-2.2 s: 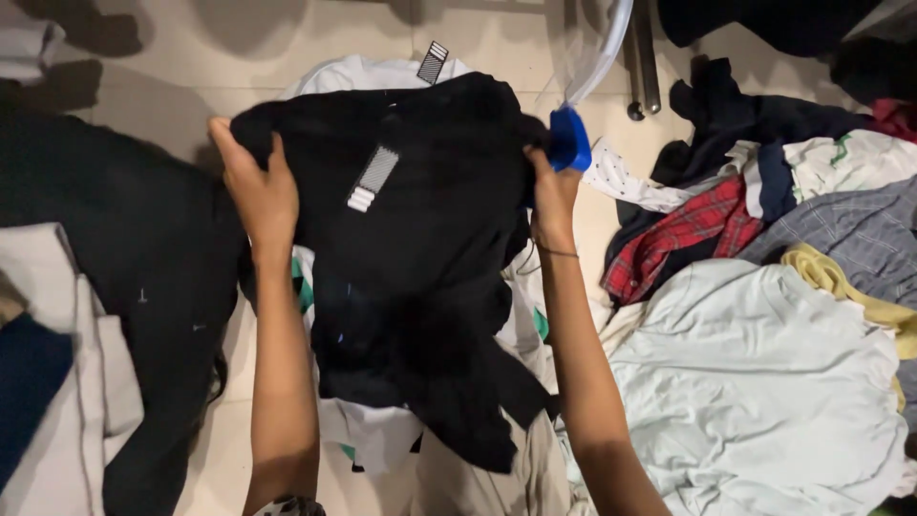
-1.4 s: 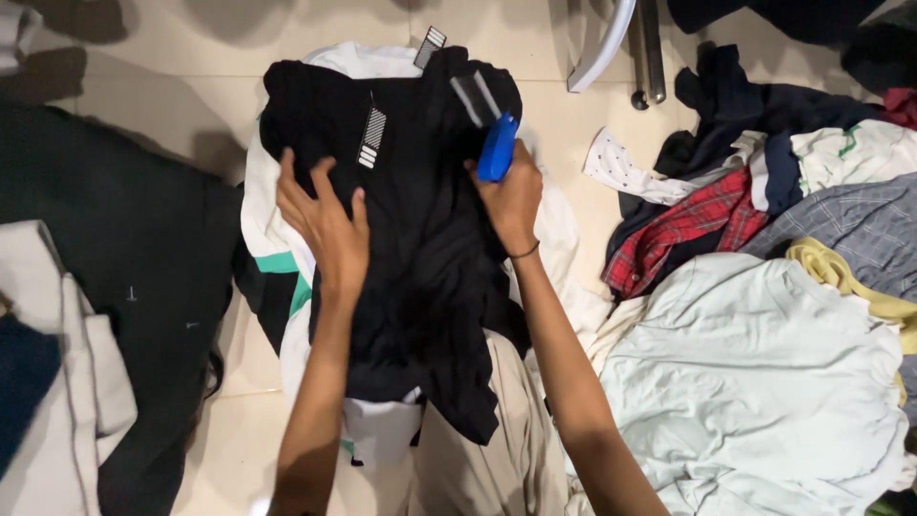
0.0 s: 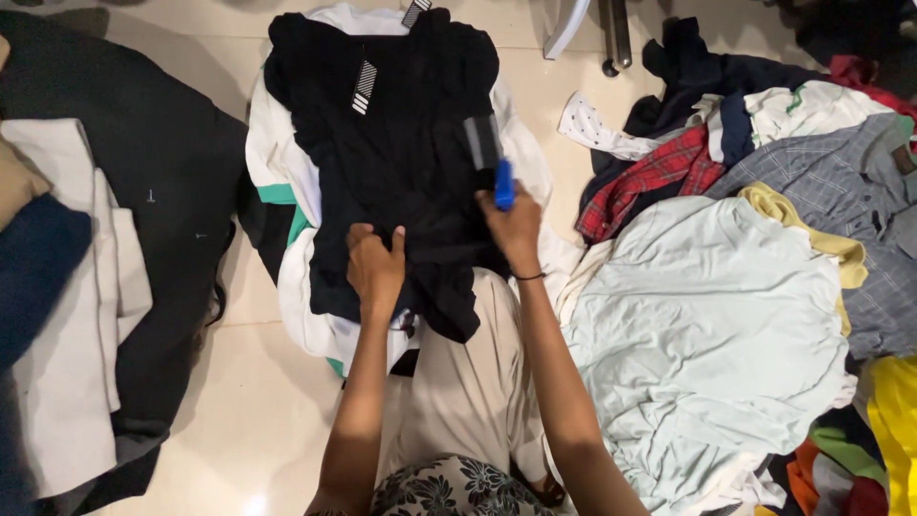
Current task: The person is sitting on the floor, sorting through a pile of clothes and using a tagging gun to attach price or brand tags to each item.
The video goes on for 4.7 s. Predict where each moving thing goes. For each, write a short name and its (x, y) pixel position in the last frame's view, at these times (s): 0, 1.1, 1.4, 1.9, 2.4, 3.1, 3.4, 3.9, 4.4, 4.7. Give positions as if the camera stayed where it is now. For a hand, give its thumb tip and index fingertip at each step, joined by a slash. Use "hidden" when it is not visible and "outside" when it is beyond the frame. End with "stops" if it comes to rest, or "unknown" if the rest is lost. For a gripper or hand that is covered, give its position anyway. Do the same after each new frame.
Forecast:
blue tagging gun: (504, 186) (480, 195) (480, 191) (493, 190) (455, 161) (477, 175) (486, 216) (556, 279) (711, 421) (783, 505)
black shirt: (397, 165) (385, 165) (387, 165) (386, 169) (389, 161) (381, 178) (373, 178) (354, 158) stops
left hand: (396, 230)/(371, 229) (316, 234)/(308, 235) (355, 255)/(321, 246) (333, 266)/(311, 252) (379, 186)/(367, 152) (413, 213)/(373, 178) (440, 284)/(420, 220) (483, 278)/(471, 230) (669, 409)/(680, 362) (730, 486)/(751, 447)
right hand: (481, 192)/(495, 197) (461, 227)/(467, 211) (454, 213)/(486, 194) (483, 218)/(508, 186) (441, 172)/(446, 155) (457, 200)/(479, 159) (462, 246)/(484, 212) (532, 293)/(548, 279) (686, 416)/(692, 416) (760, 491)/(757, 491)

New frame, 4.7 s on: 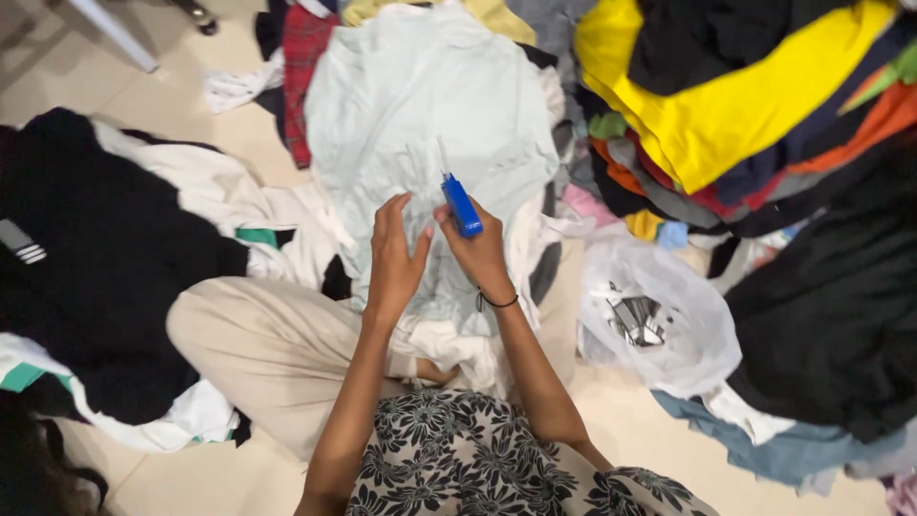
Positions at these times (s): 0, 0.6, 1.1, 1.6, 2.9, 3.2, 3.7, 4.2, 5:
blue tagging gun: (461, 206) (677, 291) (705, 330) (714, 337) (583, 288) (555, 287) (508, 294) (544, 275) (548, 270)
black-and-white striped tag: hidden hidden hidden (656, 298) (544, 265) (514, 267) (472, 292) (513, 271) (519, 266)
left hand: (430, 230)/(411, 193) (638, 280)/(648, 258) (654, 318)/(658, 311) (630, 317)/(645, 301) (537, 291)/(537, 275) (500, 285)/(499, 261) (466, 280)/(465, 275) (475, 303)/(453, 274) (499, 306)/(481, 309)
right hand: (438, 215)/(442, 215) (656, 282)/(659, 290) (683, 322)/(692, 317) (690, 328)/(684, 330) (551, 282)/(547, 268) (523, 287)/(519, 272) (473, 296)/(477, 277) (518, 274)/(510, 263) (523, 269)/(516, 249)

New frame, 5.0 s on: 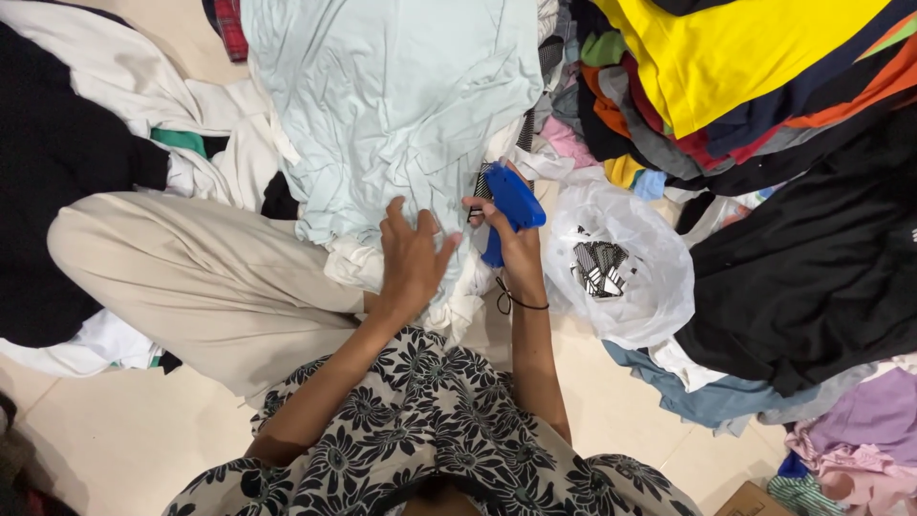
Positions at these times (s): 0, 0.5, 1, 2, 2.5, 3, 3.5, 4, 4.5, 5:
blue tagging gun: (512, 202) (523, 204) (516, 207) (508, 197) (432, 195) (448, 190) (435, 200) (432, 199) stops
pale mint T-shirt: (394, 100) (395, 91) (391, 90) (422, 210) (462, 233) (455, 236) (448, 235) stops
black-and-white striped tag: (481, 193) (489, 195) (482, 199) (471, 191) (397, 201) (409, 204) (396, 209) (393, 207) (390, 209) (389, 200)
left hand: (455, 236)/(435, 236) (384, 187)/(388, 186) (386, 217)/(386, 197) (452, 261)/(463, 261) (354, 149)/(353, 141) (384, 202)/(385, 179) (371, 183)/(380, 160) (372, 187)/(381, 163) (372, 188)/(381, 161) (369, 195)/(377, 171)
right hand: (486, 198)/(481, 174) (495, 200)/(492, 176) (490, 205)/(492, 175) (477, 195)/(489, 155) (410, 201)/(400, 192) (432, 198)/(419, 189) (416, 211)/(400, 194) (413, 211)/(397, 194) (411, 213)/(397, 197) (401, 204)/(399, 192)

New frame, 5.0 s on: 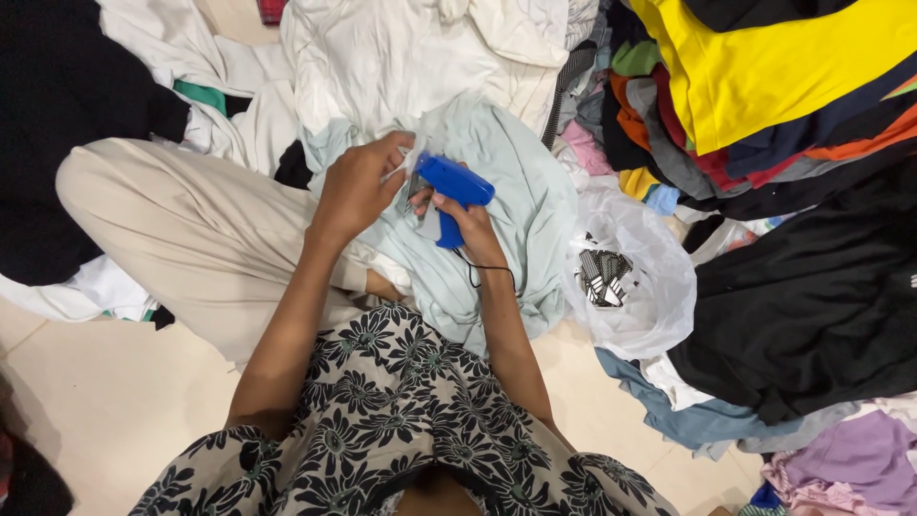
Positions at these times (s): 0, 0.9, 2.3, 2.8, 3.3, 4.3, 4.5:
black-and-white striped tag: (415, 186) (405, 174) hidden hidden (404, 182) (386, 167) (383, 169)
left hand: (399, 178)/(410, 155) (396, 159)/(402, 150) (404, 171)/(413, 156) (406, 166)/(412, 155) (395, 163)/(391, 135) (378, 149)/(375, 140) (376, 150)/(373, 142)
right hand: (428, 192)/(426, 179) (429, 193)/(434, 167) (421, 176)/(410, 212) (426, 177)/(425, 210) (418, 180)/(402, 197) stops

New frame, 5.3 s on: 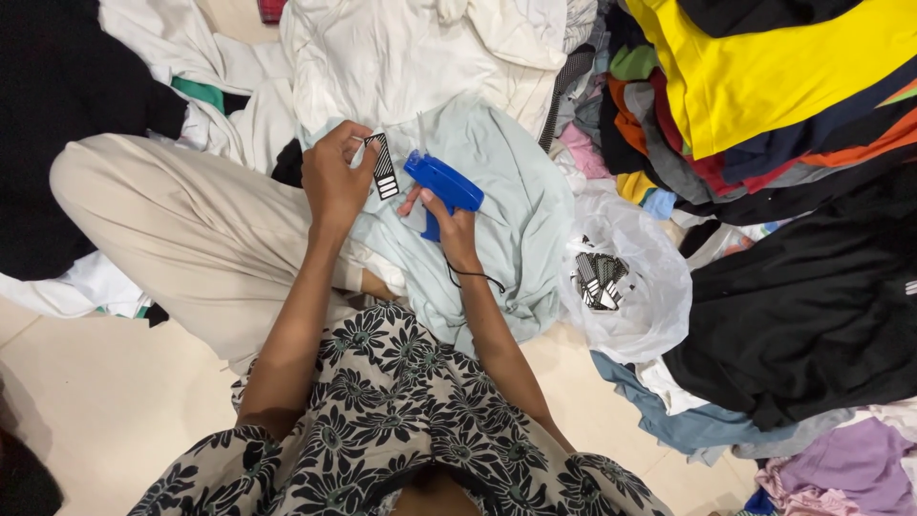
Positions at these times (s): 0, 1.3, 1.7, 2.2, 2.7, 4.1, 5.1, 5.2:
blue tagging gun: (443, 183) (406, 117) (419, 106) (489, 90) (530, 86) (386, 74) (26, 10) outside
pale mint T-shirt: (456, 229) (441, 223) (437, 221) (439, 214) (437, 208) (342, 244) (107, 231) (63, 211)
black-and-white striped tag: (381, 166) (376, 184) (379, 176) (388, 161) hidden (378, 176) (145, 147) (105, 125)
left hand: (372, 149)/(372, 142) (356, 193)/(350, 160) (366, 187)/(340, 163) (302, 153)/(300, 132) (342, 216)/(317, 152) (164, 211)/(187, 201) outside outside
right hand: (421, 188)/(405, 201) (418, 143)/(419, 105) (427, 137)/(425, 107) (469, 124)/(468, 94) (505, 89)/(510, 60) (405, 80)/(401, 71) outside/(87, 18) outside

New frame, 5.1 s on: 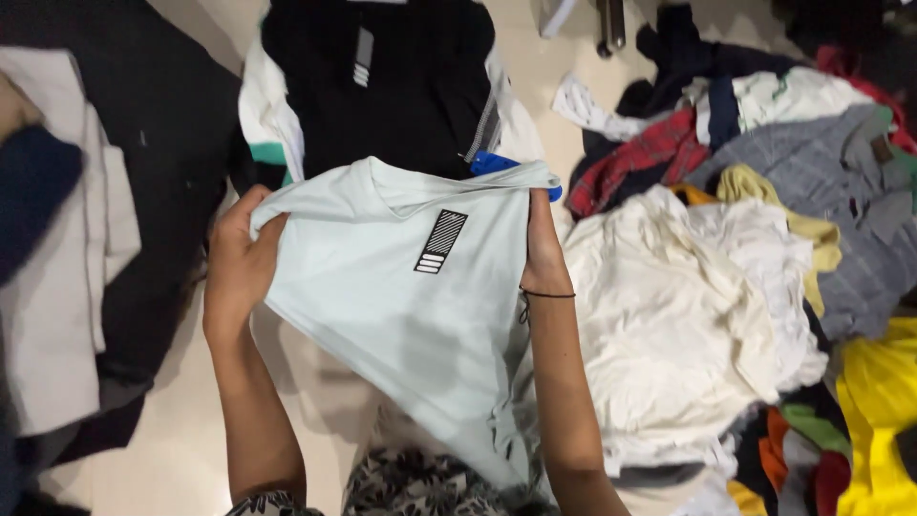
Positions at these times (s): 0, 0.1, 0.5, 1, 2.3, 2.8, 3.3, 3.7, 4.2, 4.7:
blue tagging gun: (499, 166) (490, 134) (514, 40) outside outside (398, 104) (449, 105) (449, 154) (451, 132) (450, 132)
pale mint T-shirt: (423, 301) (414, 271) (375, 144) (377, 66) (383, 72) (359, 72) (353, 101) (357, 102) (365, 99) (351, 87)
black-and-white striped tag: (440, 241) (433, 213) (409, 84) outside outside stops
left hand: (279, 209)/(284, 216) (265, 168)/(272, 177) outside outside outside (316, 135)/(308, 102) (308, 125)/(310, 132) (293, 132)/(312, 140) (309, 137)/(301, 136) (326, 174)/(313, 137)
right hand: (541, 167)/(510, 182) (531, 133)/(498, 155) outside/(476, 39) outside outside (404, 121)/(392, 97) (435, 130)/(430, 116) (416, 178)/(443, 172) (431, 160)/(439, 141) (437, 152)/(452, 137)

